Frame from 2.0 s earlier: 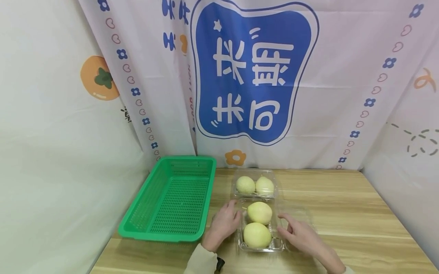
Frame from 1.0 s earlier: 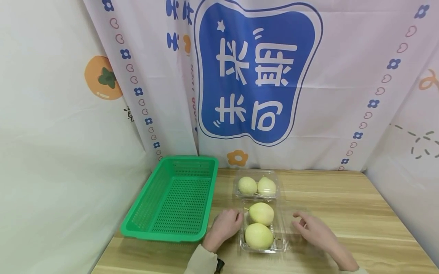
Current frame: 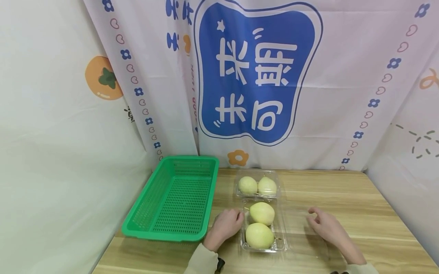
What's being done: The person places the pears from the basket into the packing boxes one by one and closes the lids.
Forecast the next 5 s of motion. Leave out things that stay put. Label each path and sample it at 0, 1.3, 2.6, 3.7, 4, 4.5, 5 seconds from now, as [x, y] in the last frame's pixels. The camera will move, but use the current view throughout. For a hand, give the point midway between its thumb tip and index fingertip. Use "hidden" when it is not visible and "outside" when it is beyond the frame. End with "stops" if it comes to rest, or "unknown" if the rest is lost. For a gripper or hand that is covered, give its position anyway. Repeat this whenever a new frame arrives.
clear plastic clamshell box with two pears: [275, 228] [275, 228] [274, 227] [273, 226] [272, 226] [270, 225] [266, 224]
right hand: [300, 214] [307, 215] [309, 200] [301, 192] [296, 191] [290, 191] [278, 193]

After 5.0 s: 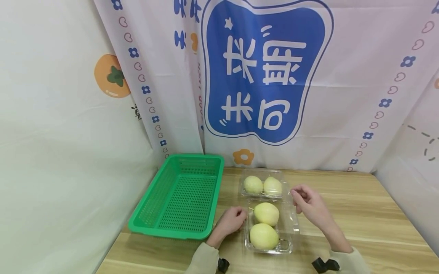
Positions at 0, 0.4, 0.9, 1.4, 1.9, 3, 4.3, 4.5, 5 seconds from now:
left hand: [239, 215] [240, 213] [240, 212] [239, 211] [240, 200] [242, 202] stops
right hand: [284, 193] [276, 196] [269, 202] [265, 208] [266, 212] stops

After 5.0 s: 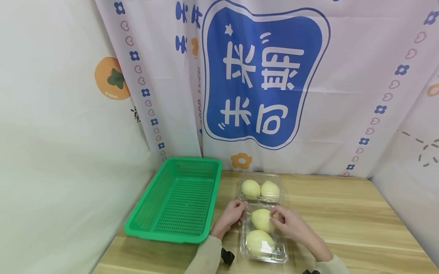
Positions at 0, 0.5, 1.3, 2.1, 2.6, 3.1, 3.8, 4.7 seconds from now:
left hand: [240, 207] [240, 207] [239, 218] [239, 228] [240, 233] [239, 235] stops

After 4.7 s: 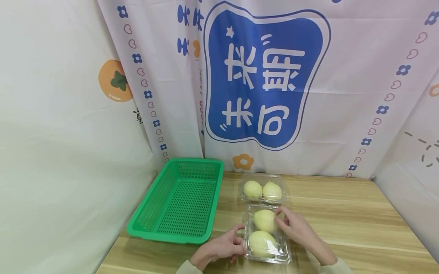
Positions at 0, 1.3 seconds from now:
left hand: [241, 237] [242, 224]

